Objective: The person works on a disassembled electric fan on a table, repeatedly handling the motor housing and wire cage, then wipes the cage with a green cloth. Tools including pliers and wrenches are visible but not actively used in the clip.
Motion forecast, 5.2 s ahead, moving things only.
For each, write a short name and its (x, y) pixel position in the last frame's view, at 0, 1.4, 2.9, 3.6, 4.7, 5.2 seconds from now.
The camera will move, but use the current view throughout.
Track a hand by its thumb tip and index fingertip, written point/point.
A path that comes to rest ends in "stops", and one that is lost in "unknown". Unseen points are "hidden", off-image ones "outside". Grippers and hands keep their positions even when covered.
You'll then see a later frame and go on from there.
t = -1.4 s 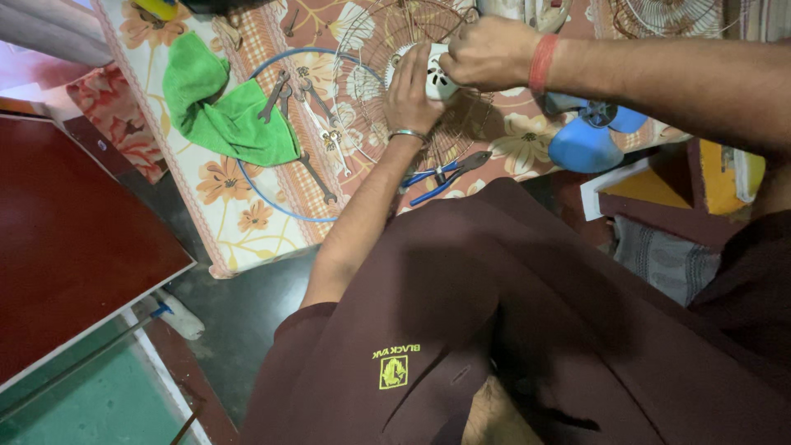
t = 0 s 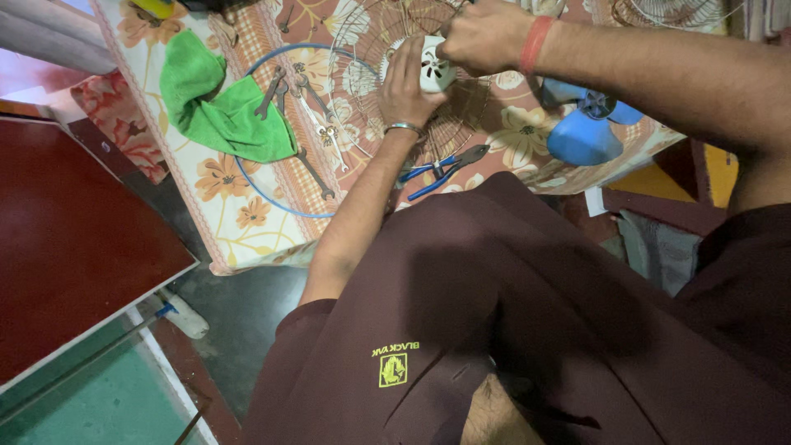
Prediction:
fan motor with attached wire cage: (424, 69) (427, 101) (392, 113) (419, 109) (427, 90) (420, 114)
left hand: (444, 85)/(419, 34) (397, 167)/(396, 144) (302, 77)/(309, 95) (362, 75)/(333, 46) (436, 133)/(446, 112) (436, 178)/(440, 167)
right hand: (467, 63)/(466, 52) (427, 186)/(404, 153) (457, 131)/(475, 112) (486, 104)/(448, 115) (484, 179)/(472, 164) (504, 167)/(505, 148)

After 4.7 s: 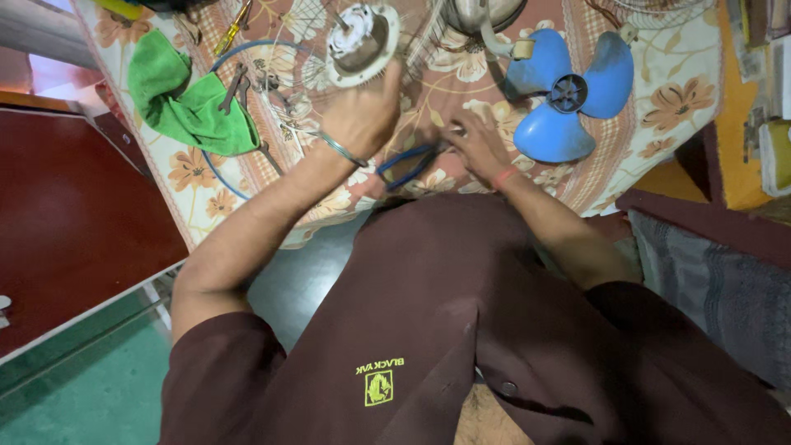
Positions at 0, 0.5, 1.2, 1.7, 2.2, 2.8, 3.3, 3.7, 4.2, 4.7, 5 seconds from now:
fan motor with attached wire cage: (362, 47) (365, 75) (385, 95) (382, 98) (375, 93) (376, 90) (367, 93) (365, 93) (357, 97) stops
dark rusty wrench: (232, 88) (232, 88) (232, 88) (232, 88) (232, 88) (232, 88) (215, 85) (198, 42) (350, 33) stops
left hand: (383, 93)/(388, 70) (393, 143)/(394, 130) (424, 168)/(402, 136) (239, 99)/(251, 106) (198, 58)/(189, 52) (242, 125)/(197, 87) (214, 101)/(208, 100) (192, 49)/(190, 45) (350, 19)/(341, 22) (356, 23)/(342, 15) (348, 21)/(337, 14)
right hand: (453, 149)/(439, 133) (468, 134)/(467, 114) (466, 74)/(461, 78) (463, 74)/(461, 79) (455, 71)/(455, 72) (453, 65)/(454, 67) (441, 67)/(442, 69) (434, 66)/(436, 64) (425, 70)/(431, 62) (426, 75)/(430, 64) (430, 70)/(433, 62)

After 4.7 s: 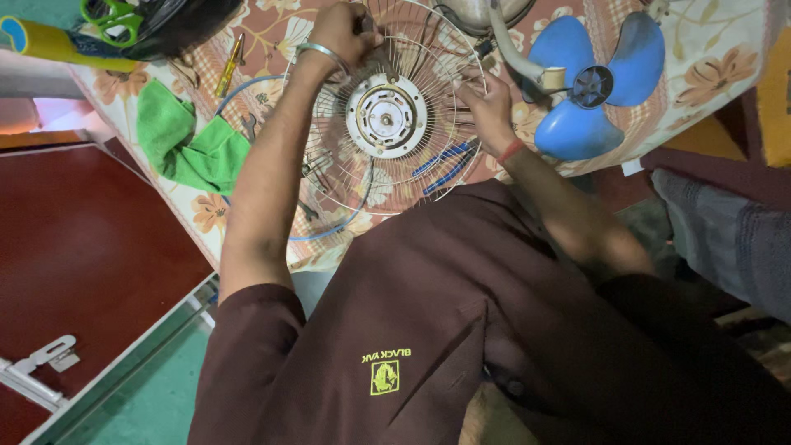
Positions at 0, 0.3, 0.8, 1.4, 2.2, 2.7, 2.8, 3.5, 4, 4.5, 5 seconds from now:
fan motor with attached wire cage: (386, 116) (387, 112) (390, 110) (388, 110) (388, 103) (390, 103) (391, 103) (384, 100) (388, 99) stops
dark rusty wrench: (379, 57) (375, 58) (374, 74) (390, 46) (384, 40) (376, 69) (375, 65) (388, 31) (388, 32) (376, 57) (388, 29)
left hand: (378, 39)/(363, 33) (370, 39)/(358, 33) (355, 68)/(347, 75) (393, 27)/(380, 14) (383, 29)/(368, 22) (362, 64)/(352, 73) (360, 57)/(352, 67) (388, 13)/(374, 5) (383, 22)/(371, 11) (364, 54)/(354, 65) (389, 14)/(376, 7)
right hand: (455, 84)/(458, 72) (459, 79)/(461, 70) (461, 76)/(464, 68) (458, 77)/(461, 69) (462, 73)/(464, 67) (463, 73)/(466, 67) (463, 74)/(466, 66) (512, 49)/(441, 67) (465, 26)/(405, 53) (470, 21)/(407, 47) (464, 21)/(408, 48)

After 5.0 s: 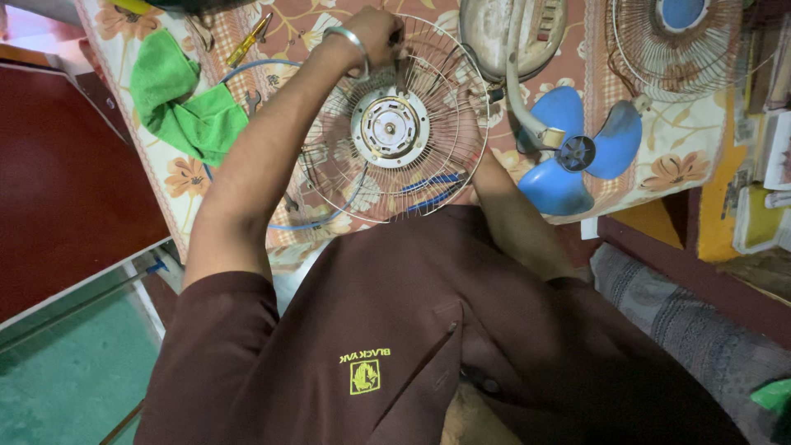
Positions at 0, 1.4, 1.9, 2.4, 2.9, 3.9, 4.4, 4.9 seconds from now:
dark rusty wrench: (400, 67) (384, 92) (393, 73) (388, 88) (417, 55) (420, 77) (405, 48) (348, 191)
left hand: (404, 53)/(393, 43) (371, 86)/(362, 93) (386, 62)/(375, 59) (376, 80)/(364, 87) (426, 58)/(418, 53) (430, 52)/(431, 46) (378, 22)/(379, 20) (345, 191)/(342, 180)

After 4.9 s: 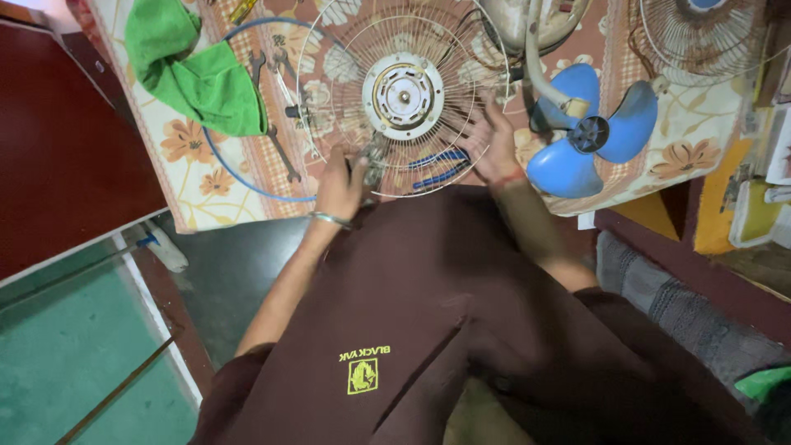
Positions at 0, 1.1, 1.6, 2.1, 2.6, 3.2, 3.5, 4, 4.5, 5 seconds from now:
fan motor with attached wire cage: (403, 96) (394, 112) (393, 110) (394, 107) (399, 108) (401, 109) (400, 111) (397, 109) (404, 110) (437, 106)
dark rusty wrench: (358, 163) (351, 134) (345, 128) (364, 142) (343, 95) (348, 109) (344, 116) (367, 139) (332, 140) (286, 141)
left hand: (355, 163)/(353, 151) (349, 139)/(366, 127) (343, 130)/(363, 124) (361, 150)/(362, 124) (332, 99)/(340, 95) (344, 116)/(363, 113) (341, 115)/(364, 116) (368, 145)/(368, 136) (312, 93)/(326, 71) (311, 146)/(304, 131)
right hand: (495, 99)/(476, 85) (398, 143)/(371, 88) (385, 138)/(376, 95) (374, 134)/(386, 85) (382, 135)/(389, 86) (381, 137)/(388, 87) (382, 136)/(386, 88) (376, 133)/(389, 88) (386, 129)/(393, 93) (447, 92)/(451, 62)

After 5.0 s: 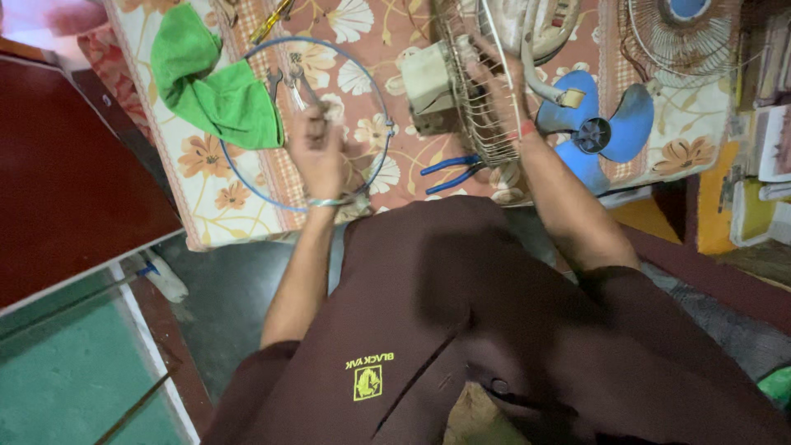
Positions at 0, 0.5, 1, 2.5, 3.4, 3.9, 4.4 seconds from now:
fan motor with attached wire cage: (460, 84) (442, 84) (443, 87) (441, 89) (426, 107) (437, 110) (433, 101)
dark rusty wrench: (314, 117) (397, 88) (399, 95) hidden hidden (334, 138) (344, 152)
left hand: (339, 122)/(331, 108) (416, 100)/(415, 79) (418, 95)/(413, 75) (411, 103)/(422, 88) (337, 127)/(356, 128) (346, 136)/(353, 135) (348, 146)/(357, 150)
right hand: (470, 69)/(473, 40) (445, 91)/(446, 59) (443, 90)/(443, 65) (440, 97)/(433, 80) (415, 131)/(414, 78) (549, 179)/(553, 171) (429, 146)/(411, 140)

